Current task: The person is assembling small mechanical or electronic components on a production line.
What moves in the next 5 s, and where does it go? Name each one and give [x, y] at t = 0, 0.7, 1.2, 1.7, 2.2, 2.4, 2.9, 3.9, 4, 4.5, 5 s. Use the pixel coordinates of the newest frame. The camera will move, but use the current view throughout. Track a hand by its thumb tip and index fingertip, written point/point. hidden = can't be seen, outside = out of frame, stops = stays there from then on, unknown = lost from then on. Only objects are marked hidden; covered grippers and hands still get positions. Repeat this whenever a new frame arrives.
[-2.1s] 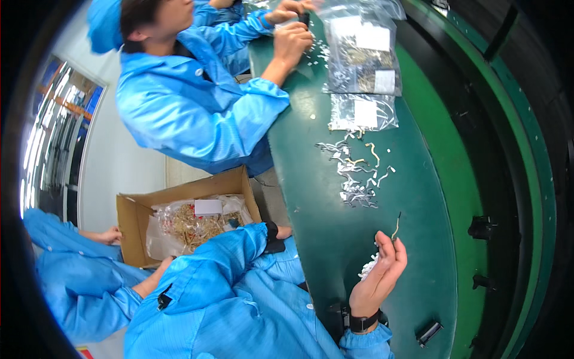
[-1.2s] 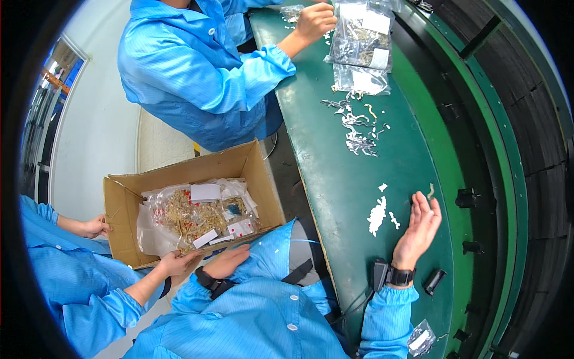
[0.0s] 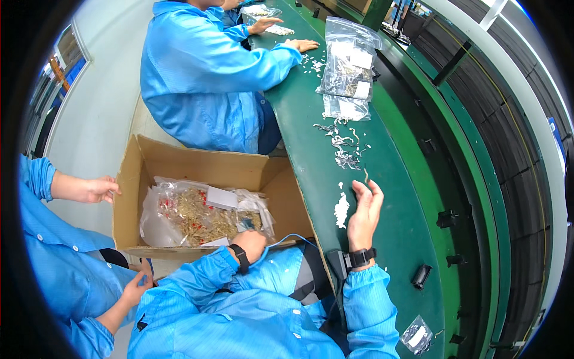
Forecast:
black plastic housing: [421, 276] [421, 276] [421, 276] [421, 276] [421, 276] [421, 276] [421, 276] [421, 276] [413, 269] [373, 215] [363, 227]
thin flex cable strip: [366, 176] [382, 174] [350, 171] [316, 168] [281, 166] [361, 191] [399, 248] hidden hidden [428, 203] [391, 249]
open cardboard box: [211, 206] [213, 199] [208, 204] [209, 199] [197, 195] [257, 191] stops
left hand: [260, 249]/[256, 248] [272, 255]/[271, 255] [270, 249]/[270, 247] [266, 246]/[264, 245] [264, 233]/[258, 230] [274, 231]/[269, 220] [333, 275]/[343, 269] [351, 276]/[369, 267] [371, 268]/[388, 253] [383, 194]/[395, 198] [384, 197]/[397, 210]
right hand: [373, 192]/[369, 182] [374, 186]/[380, 175] [312, 230]/[322, 210] [316, 206]/[326, 195] [277, 191]/[287, 174] [357, 215]/[365, 202] [389, 260]/[394, 256] [415, 265]/[453, 268] [413, 266]/[447, 266] [413, 227]/[430, 216] [398, 254]/[404, 252]

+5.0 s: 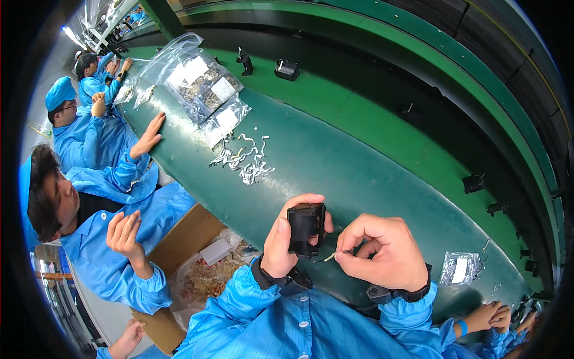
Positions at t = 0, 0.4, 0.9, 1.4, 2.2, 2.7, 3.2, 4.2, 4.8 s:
black plastic housing: [306, 229] [308, 241] [309, 235] [298, 234] [294, 233] [298, 236] [314, 244] [327, 245] [313, 259]
thin flex cable strip: [329, 258] [330, 263] [325, 262] [314, 258] [309, 259] [312, 261] [311, 276] [317, 269] [304, 286]
left hand: [278, 216]/[320, 197] [297, 250]/[317, 206] [298, 240]/[312, 203] [274, 224]/[303, 201] [264, 220]/[295, 200] [270, 224]/[299, 205] [296, 226]/[322, 219] [321, 224]/[341, 220] [308, 248]/[321, 242]
right hand: [342, 257]/[349, 249] [339, 264]/[348, 257] [331, 264]/[339, 258] [326, 258]/[330, 251] [320, 259]/[324, 254] [320, 267]/[318, 255] [329, 270]/[326, 262] [335, 275]/[331, 264] [326, 288]/[320, 280]

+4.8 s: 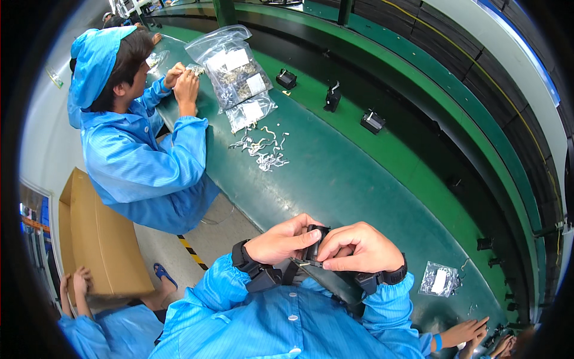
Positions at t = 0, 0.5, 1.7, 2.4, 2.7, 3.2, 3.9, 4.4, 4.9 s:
black plastic housing: [314, 244] [310, 237] [306, 218] [276, 207] [272, 207] [281, 209] [283, 205] [286, 214] [280, 205]
thin flex cable strip: [307, 263] [307, 255] [301, 230] [297, 223] [297, 216] [304, 211] [301, 195] [300, 194] [295, 194]
left hand: [315, 229]/[323, 229] [308, 222]/[314, 224] [292, 196]/[309, 206] [272, 224]/[273, 178] [280, 244]/[263, 179] [289, 233]/[275, 183] [286, 228]/[286, 187] [264, 209]/[286, 207] [256, 206]/[280, 196]
right hand: [327, 266]/[322, 258] [323, 259]/[320, 252] [322, 239]/[315, 230] [303, 223]/[300, 225] [303, 221]/[298, 222] [311, 216]/[307, 210] [309, 206]/[310, 195] [302, 209]/[302, 189] [306, 210]/[305, 193]

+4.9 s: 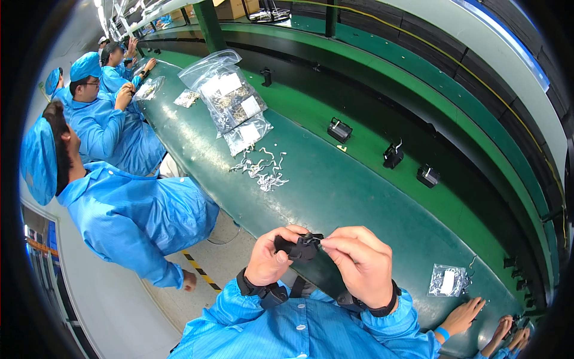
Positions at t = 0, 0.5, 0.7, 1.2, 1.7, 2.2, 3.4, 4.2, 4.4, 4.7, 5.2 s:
black plastic housing: [300, 246] [295, 247] [297, 250] [293, 241] [310, 235] [326, 126] [333, 107] [355, 122] stops
thin flex cable strip: [317, 241] [311, 249] [310, 253] [302, 241] hidden hidden hidden hidden hidden hidden hidden
left hand: [279, 256]/[299, 238] [270, 252]/[294, 236] [272, 255]/[297, 237] [277, 258]/[285, 244] [314, 244]/[306, 218] [309, 236]/[309, 223] [329, 120]/[321, 116] [330, 170]/[328, 158] [281, 224]/[287, 216] [293, 248]/[301, 245] [282, 244]/[289, 242]
right hand: [328, 253]/[327, 240] [322, 261]/[315, 253] [318, 269]/[314, 258] [314, 257]/[308, 245] [316, 229]/[317, 214] [334, 188]/[337, 186] [319, 192]/[318, 189] [323, 185]/[322, 181] [326, 180]/[325, 177] [327, 180]/[327, 177] [317, 185]/[316, 182]

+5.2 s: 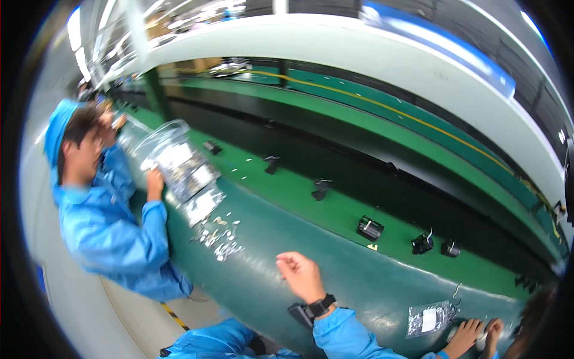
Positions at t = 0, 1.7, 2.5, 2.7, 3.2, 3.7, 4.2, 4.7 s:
black plastic housing: [370, 228] [381, 234] [311, 266] [303, 267] [301, 248] stops
left hand: [260, 312]/[267, 309] [289, 231]/[297, 233] [302, 280]/[322, 254] [301, 277]/[313, 254] [299, 253]/[300, 236] [271, 268]/[279, 254] [233, 286]/[238, 281] [235, 283]/[244, 280]
right hand: [282, 263]/[281, 258] [370, 233]/[398, 226] [317, 280]/[327, 258] [324, 280]/[317, 262] [352, 264]/[346, 259] [368, 279]/[353, 284] [248, 269]/[254, 255] [241, 226]/[243, 223]

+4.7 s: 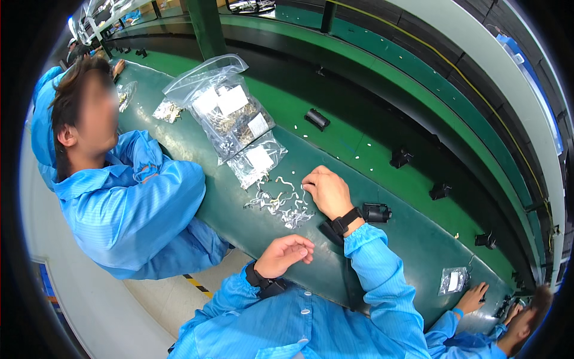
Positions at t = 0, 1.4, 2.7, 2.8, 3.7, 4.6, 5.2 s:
black plastic housing: [376, 213] [376, 213] [376, 213] [376, 213] [376, 212] [382, 227] [388, 241]
thin flex cable strip: [303, 192] [389, 246] [387, 256] [386, 262] [423, 221] [385, 258] [382, 257]
left hand: [304, 251]/[312, 246] [380, 251]/[384, 247] [378, 253]/[379, 252] [379, 254]/[380, 255] [369, 226]/[378, 208] [385, 219]/[385, 210] [392, 236]/[392, 227]
right hand: [307, 186]/[308, 183] [388, 250]/[391, 245] [407, 244]/[409, 238] [399, 248]/[399, 240] [419, 240]/[423, 230] [395, 256]/[399, 248] [380, 261]/[387, 256]

